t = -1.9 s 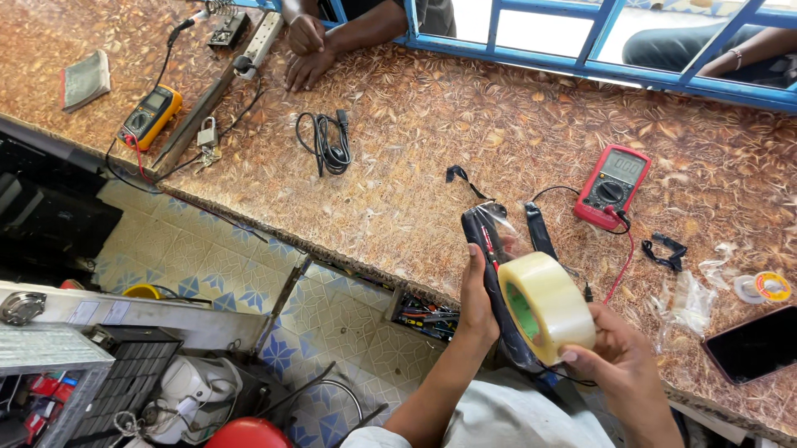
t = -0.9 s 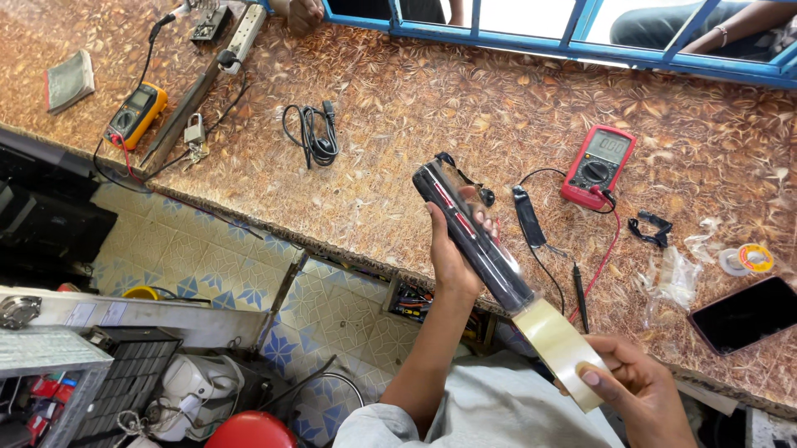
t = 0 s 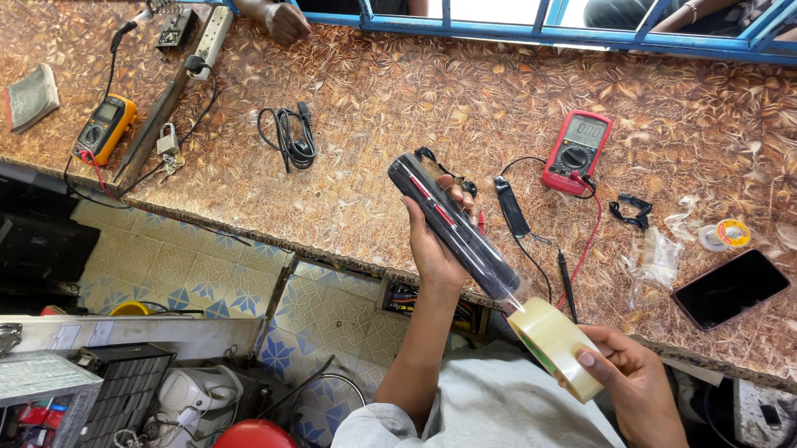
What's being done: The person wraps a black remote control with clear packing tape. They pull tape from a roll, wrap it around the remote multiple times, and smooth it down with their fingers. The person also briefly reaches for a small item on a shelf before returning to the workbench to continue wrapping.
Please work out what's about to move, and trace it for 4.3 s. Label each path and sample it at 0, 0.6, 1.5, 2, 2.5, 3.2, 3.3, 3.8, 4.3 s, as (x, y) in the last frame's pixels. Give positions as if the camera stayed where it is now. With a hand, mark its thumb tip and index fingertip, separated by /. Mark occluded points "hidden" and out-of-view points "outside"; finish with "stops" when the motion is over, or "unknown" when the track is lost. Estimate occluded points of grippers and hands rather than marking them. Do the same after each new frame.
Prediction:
black remote control: (453, 227) (462, 230) (463, 258) (463, 264) (473, 267) (478, 281) (482, 287) (511, 325) (503, 338)
roll of clear packing tape: (559, 348) (558, 351) (548, 363) (548, 371) (547, 372) (564, 365) (567, 375) (599, 406) (601, 389)
left hand: (407, 204)/(450, 188) (414, 206)/(458, 192) (399, 196)/(436, 202) (386, 210)/(445, 207) (394, 214)/(454, 206) (384, 250)/(436, 225) (392, 244)/(442, 224) (477, 349)/(488, 292) (540, 367)/(561, 334)
right hand: (582, 361)/(571, 340) (578, 362)/(567, 341) (564, 373)/(553, 360) (560, 361)/(549, 342) (570, 363)/(532, 334) (549, 353)/(548, 349) (551, 357)/(552, 357) (565, 383)/(564, 382) (579, 362)/(567, 333)

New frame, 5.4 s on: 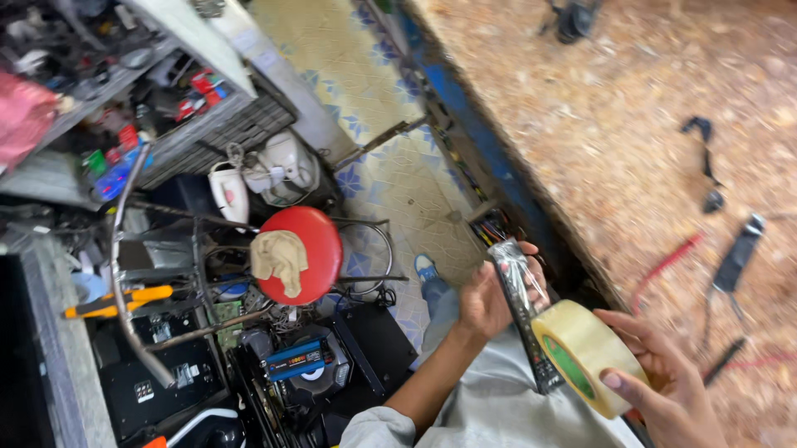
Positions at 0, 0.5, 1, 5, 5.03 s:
black remote control: (523, 314) (363, 225) (292, 213) hidden hidden
roll of clear packing tape: (589, 357) (427, 265) (355, 257) hidden hidden
small blue packet: (120, 175) (120, 175) (120, 175) (181, 106) (182, 106)
left hand: (488, 275)/(534, 259) (352, 189)/(375, 183) (298, 171)/(312, 191) unknown
right hand: (604, 385)/(601, 325) (440, 282)/(439, 243) (365, 274)/(365, 261) (198, 110)/(194, 105) (198, 110)/(193, 106)

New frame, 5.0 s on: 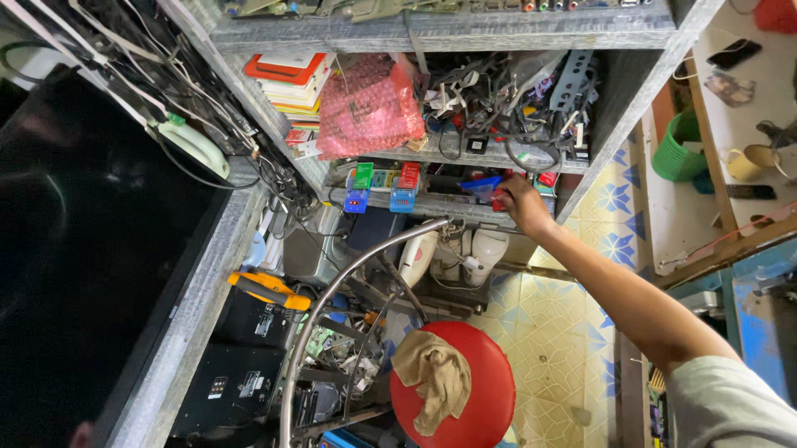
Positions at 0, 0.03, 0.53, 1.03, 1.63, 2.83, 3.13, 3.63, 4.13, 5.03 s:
small red packet: (501, 199) (503, 200) (511, 203) (722, 328) outside outside outside outside outside hidden
small blue packet: (481, 184) (482, 185) (456, 201) (456, 201) hidden hidden hidden hidden hidden hidden
right hand: (497, 203)/(497, 196) (497, 203)/(496, 196) (508, 217)/(500, 212) (698, 343)/(692, 336) outside outside outside outside unknown

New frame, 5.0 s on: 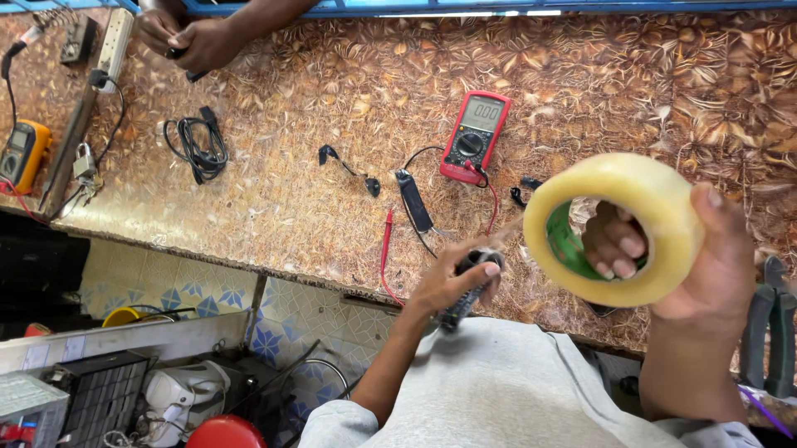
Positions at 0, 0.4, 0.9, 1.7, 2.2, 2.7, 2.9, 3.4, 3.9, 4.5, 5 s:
black remote control: (466, 292) (480, 286) (481, 279) (471, 281) (480, 272) (472, 268) (464, 263) (449, 246) (454, 245) (432, 259) (454, 260)
roll of clear packing tape: (613, 230) (614, 186) (600, 153) (604, 162) (580, 177) (574, 217) (538, 268) (470, 302) (460, 301) (446, 312) (458, 323)
left hand: (497, 277)/(507, 272) (499, 266)/(508, 292) (489, 247)/(505, 261) (490, 235)/(479, 256) (481, 228)/(510, 237) (471, 229)/(499, 227) (455, 225)/(485, 208) (428, 210)/(460, 197) (449, 205)/(466, 207) (446, 260)/(438, 245) (458, 281)/(446, 238)
right hand: (702, 194)/(610, 203) (701, 135)/(630, 185) (673, 94)/(619, 139) (678, 113)/(609, 140) (643, 153)/(567, 155) (626, 217)/(561, 205) (576, 292)/(539, 267) (473, 342)/(458, 309) (467, 340)/(450, 317) (454, 357)/(433, 327) (453, 240)/(447, 230)

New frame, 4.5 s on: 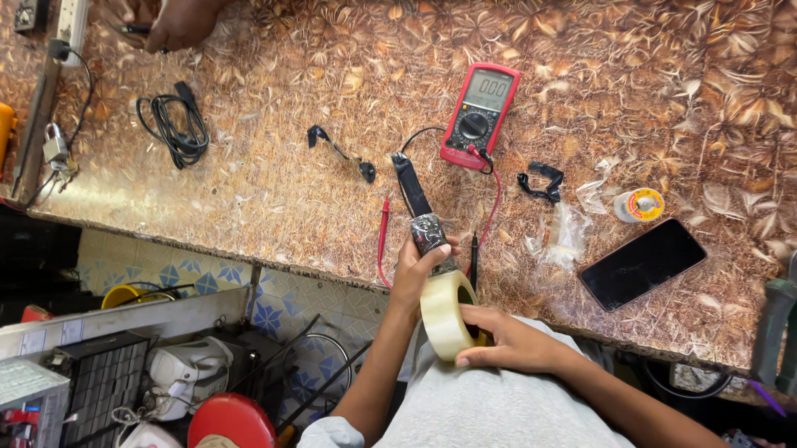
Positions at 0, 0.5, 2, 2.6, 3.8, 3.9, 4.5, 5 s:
black remote control: (433, 253) (457, 253) (481, 244) (475, 235) (475, 275) (471, 278) (472, 261) (473, 265)
roll of clear packing tape: (450, 316) (461, 321) (465, 314) (466, 299) (623, 178) (632, 141) (581, 117) (568, 140)
left hand: (449, 255)/(440, 237) (461, 277)/(448, 228) (483, 266)/(465, 236) (444, 253)/(461, 225) (509, 262)/(505, 261) (509, 259)/(499, 269) (496, 242)/(496, 240) (495, 248)/(494, 238)
right hand: (458, 368)/(435, 330) (456, 229)/(450, 219) (507, 220)/(499, 205) (488, 262)/(488, 272) (688, 174)/(633, 148) (680, 137)/(642, 109) (627, 91)/(587, 110) (605, 167)/(595, 181)

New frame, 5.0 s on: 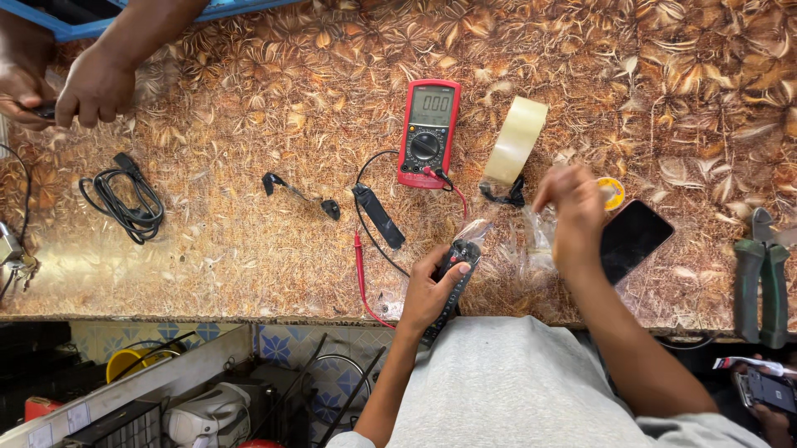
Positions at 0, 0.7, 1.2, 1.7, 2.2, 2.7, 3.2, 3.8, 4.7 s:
black remote control: (450, 292) (459, 297) (466, 291) (469, 286) (469, 283) (462, 296) (452, 295) (450, 306) (452, 316)
left hand: (468, 271)/(465, 260) (478, 281)/(478, 260) (486, 286)/(485, 263) (492, 290)/(491, 264) (484, 280)/(483, 254) (481, 283)/(471, 250) (469, 278)/(456, 250) (471, 279)/(459, 252) (471, 278)/(473, 259)
right hand: (554, 178)/(548, 192) (503, 243)/(507, 244) (496, 248)/(485, 240) (489, 262)/(486, 260) (492, 272)/(491, 274) (507, 242)/(500, 238) (486, 251)/(484, 243) (492, 260)/(485, 244) (510, 292)/(506, 283)

